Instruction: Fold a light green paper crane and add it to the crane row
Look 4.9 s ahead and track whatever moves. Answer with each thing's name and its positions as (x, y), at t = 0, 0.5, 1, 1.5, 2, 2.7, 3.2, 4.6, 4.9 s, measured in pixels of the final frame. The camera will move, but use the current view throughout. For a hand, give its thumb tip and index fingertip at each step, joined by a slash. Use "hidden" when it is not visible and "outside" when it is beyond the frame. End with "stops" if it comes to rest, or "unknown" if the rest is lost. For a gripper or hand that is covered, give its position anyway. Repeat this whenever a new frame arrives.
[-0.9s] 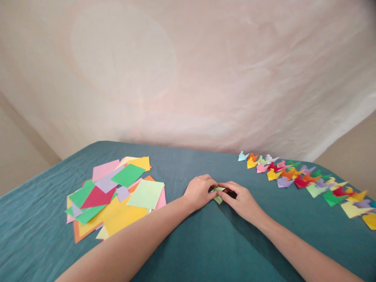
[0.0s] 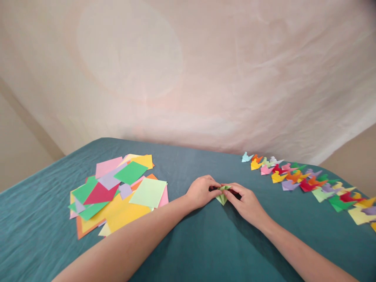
left hand: (222, 192)/(225, 189) (224, 191)/(224, 189) (221, 192)/(224, 190) (219, 192)/(221, 191) (220, 192)/(222, 190) (220, 191)/(219, 193) (220, 191)/(219, 192) (217, 192)/(215, 192) (216, 192)/(213, 192)

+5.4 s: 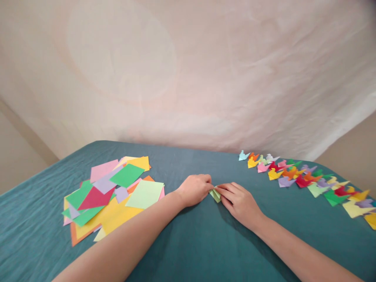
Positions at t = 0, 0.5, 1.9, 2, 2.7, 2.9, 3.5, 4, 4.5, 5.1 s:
left hand: (209, 190)/(213, 191) (207, 190)/(217, 189) (211, 192)/(215, 191) (210, 192)/(215, 191) (208, 192)/(215, 190) (208, 193)/(214, 190) (215, 200)/(222, 196) (211, 204)/(224, 204) (216, 196)/(220, 194) (219, 195)/(226, 186)
right hand: (222, 195)/(214, 191) (225, 202)/(214, 193) (226, 199)/(212, 196) (227, 200)/(211, 195) (246, 210)/(217, 203) (247, 210)/(217, 203) (247, 212)/(218, 205) (243, 200)/(224, 205) (221, 196)/(224, 191) (220, 198)/(223, 190)

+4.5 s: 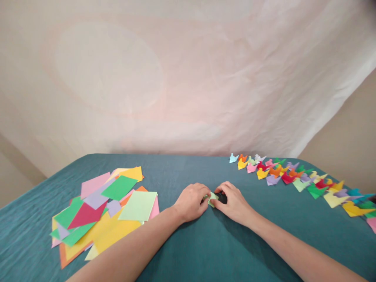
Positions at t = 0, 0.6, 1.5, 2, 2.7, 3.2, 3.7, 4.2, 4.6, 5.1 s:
left hand: (208, 200)/(212, 198) (210, 199)/(216, 190) (208, 195)/(211, 196) (212, 200)/(213, 193) (216, 207)/(214, 198) (213, 204)/(215, 197) (213, 204)/(215, 197) (213, 204)/(214, 197) (213, 203)/(215, 197) (212, 200)/(213, 194)
right hand: (214, 200)/(216, 194) (212, 202)/(215, 194) (218, 195)/(215, 196) (217, 197)/(213, 199) (221, 200)/(215, 198) (227, 203)/(218, 202) (227, 201)/(219, 201) (226, 201)/(220, 201) (225, 202)/(218, 201) (223, 204)/(213, 199)

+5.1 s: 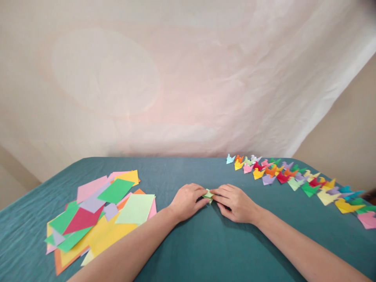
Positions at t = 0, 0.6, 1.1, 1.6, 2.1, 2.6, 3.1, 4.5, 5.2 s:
left hand: (210, 200)/(210, 195) (207, 200)/(208, 193) (207, 200)/(209, 193) (205, 198)/(209, 192) (202, 197)/(207, 195) (204, 197)/(207, 194) (207, 197)/(208, 192) (208, 194)/(209, 190) (209, 195)/(209, 191)
right hand: (220, 204)/(210, 199) (212, 209)/(207, 198) (207, 212)/(206, 196) (207, 211)/(205, 195) (209, 211)/(204, 199) (216, 194)/(212, 192) (213, 194)/(209, 194) (209, 194)/(208, 192) (209, 194)/(208, 192)

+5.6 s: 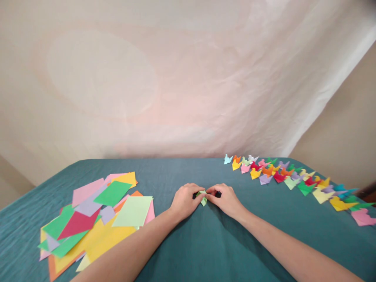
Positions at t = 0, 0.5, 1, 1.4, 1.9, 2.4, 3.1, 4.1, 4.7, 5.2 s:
right hand: (206, 195)/(206, 194) (206, 194)/(206, 195) (206, 194)/(206, 195) (206, 194)/(207, 195) (211, 194)/(209, 194) (213, 204)/(207, 205) (211, 205)/(206, 205) (210, 211)/(205, 208) (210, 208)/(206, 207) (209, 207)/(207, 201)

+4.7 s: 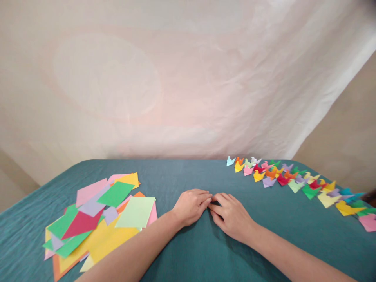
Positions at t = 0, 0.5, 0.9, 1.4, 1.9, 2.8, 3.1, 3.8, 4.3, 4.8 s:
left hand: (210, 200)/(215, 197) (209, 200)/(214, 194) (209, 202)/(214, 196) (210, 202)/(215, 197) (210, 202)/(215, 198) (207, 204)/(214, 199) stops
right hand: (213, 210)/(209, 210) (212, 209)/(209, 204) (212, 210)/(210, 203) (213, 210)/(212, 204) (219, 202)/(211, 198) (215, 203)/(211, 205) (213, 207)/(210, 211) (221, 202)/(210, 202) (216, 204)/(207, 202) (214, 205)/(208, 201)

